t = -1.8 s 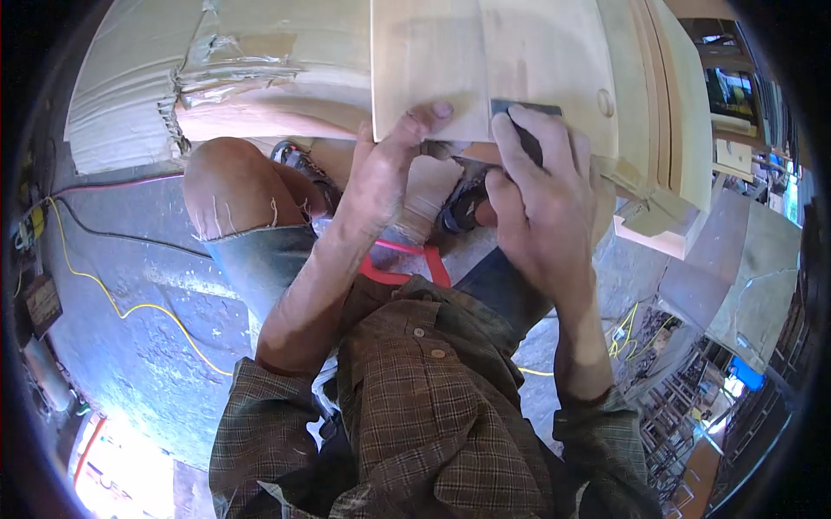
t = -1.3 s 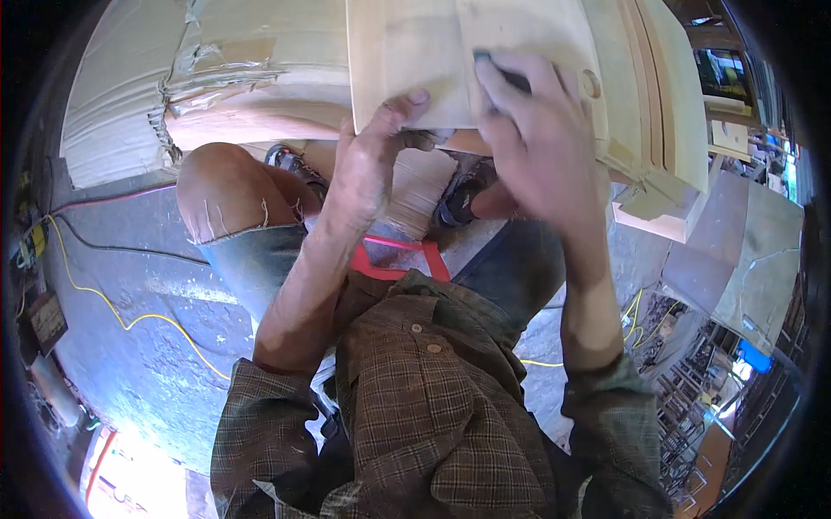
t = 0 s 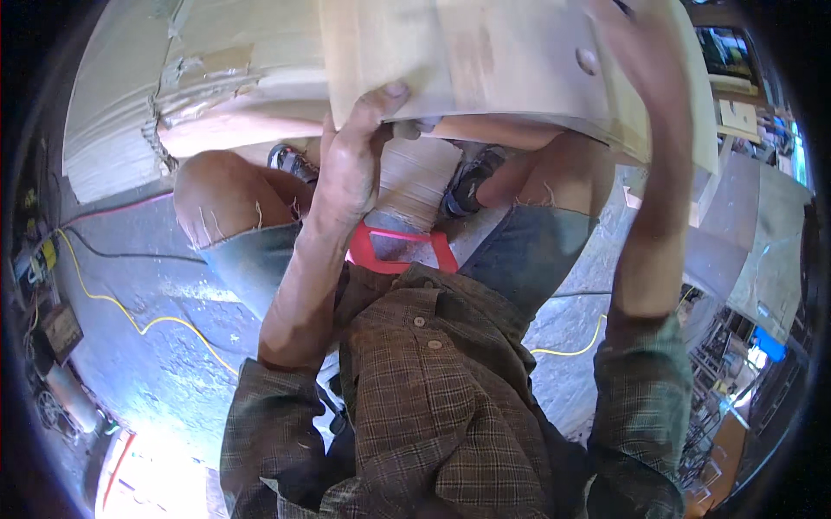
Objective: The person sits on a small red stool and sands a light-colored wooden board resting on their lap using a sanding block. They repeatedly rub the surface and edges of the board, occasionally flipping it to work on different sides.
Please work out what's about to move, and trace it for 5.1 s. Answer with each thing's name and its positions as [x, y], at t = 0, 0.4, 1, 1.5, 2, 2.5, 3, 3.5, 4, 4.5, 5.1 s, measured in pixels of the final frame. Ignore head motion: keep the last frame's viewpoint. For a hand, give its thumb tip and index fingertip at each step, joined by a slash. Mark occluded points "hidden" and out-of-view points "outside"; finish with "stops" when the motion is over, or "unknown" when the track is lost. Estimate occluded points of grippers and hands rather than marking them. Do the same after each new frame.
light wooden board: [465, 57] [460, 58] [457, 58] [464, 58] [457, 50] [441, 49] [465, 70] [466, 76] [466, 80] [462, 91] [464, 89]
gray sandpaper pad: [621, 8] [525, 101] [519, 100] [537, 172] [501, 103] [568, 158] [516, 135] [531, 154] [527, 168] [519, 133] [514, 110]
left hand: [399, 88]/[419, 88] [398, 91]/[417, 85] [397, 93]/[413, 84] [396, 82]/[410, 74] [379, 76]/[392, 76] [368, 75]/[389, 74] [437, 105]/[452, 107] [462, 116]/[469, 111] [457, 114]/[464, 114] [456, 118]/[465, 110] [455, 115]/[464, 105]
right hand: [569, 15]/outside [509, 161]/[496, 101] [498, 155]/[479, 99] [521, 215]/[511, 169] [475, 169]/[487, 86] [594, 126]/[588, 51] [501, 90]/[522, 62] [514, 100]/[539, 85] [499, 96]/[552, 63] [497, 100]/[551, 62] [491, 67]/[530, 37]

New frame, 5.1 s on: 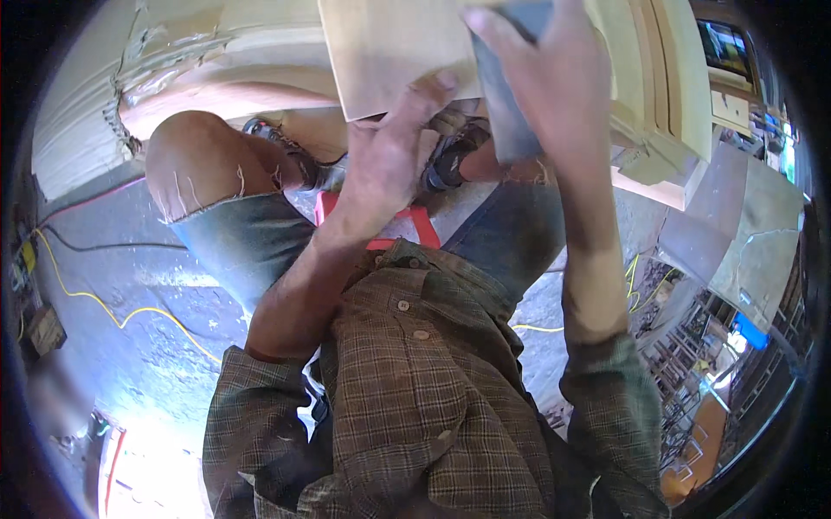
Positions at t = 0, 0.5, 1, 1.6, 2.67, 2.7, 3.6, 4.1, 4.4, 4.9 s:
light wooden board: [460, 52] [468, 44] [467, 43] [453, 22] [447, 14] [447, 17] [454, 17] [453, 19] [453, 20] [449, 27]
gray sandpaper pad: [512, 78] [500, 56] [534, 132] [524, 66] [551, 86] [552, 90] [529, 66] [520, 51] [518, 90] [507, 51]
left hand: [449, 79]/[457, 70] [442, 75]/[451, 68] [439, 76]/[448, 69] [445, 73]/[455, 74] [443, 68]/[456, 73] [446, 70]/[456, 74] [448, 70]/[458, 77] [440, 65]/[452, 68] [447, 72]/[455, 79] [443, 72]/[455, 74]
right hand: [490, 30]/[533, 4] [482, 18]/outside [513, 78]/[571, 37] [486, 8]/outside [502, 13]/outside [502, 10]/outside [489, 8]/outside [485, 9]/outside [479, 21]/outside [474, 5]/outside

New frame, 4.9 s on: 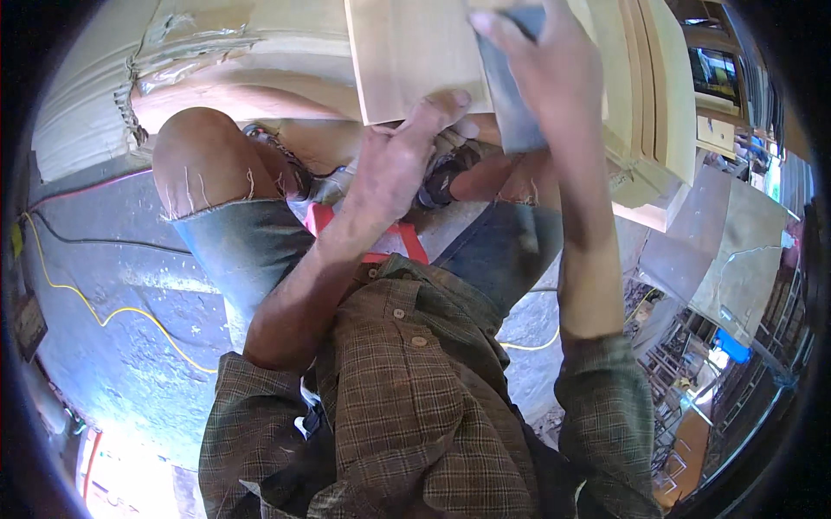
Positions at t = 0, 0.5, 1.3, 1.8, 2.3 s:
light wooden board: [470, 57] [476, 59] [479, 60] [491, 55] [476, 29]
gray sandpaper pad: [512, 80] [506, 55] [517, 158] [507, 168] [596, 155]
left hand: [455, 97]/[463, 99] [455, 98]/[463, 96] [452, 93]/[459, 99] [429, 77]/[441, 77] [414, 159]/[403, 145]
right hand: [487, 35]/[528, 9] [486, 20]/[524, 5] [495, 110]/[534, 71] [474, 166]/[528, 90] [630, 122]/[647, 89]

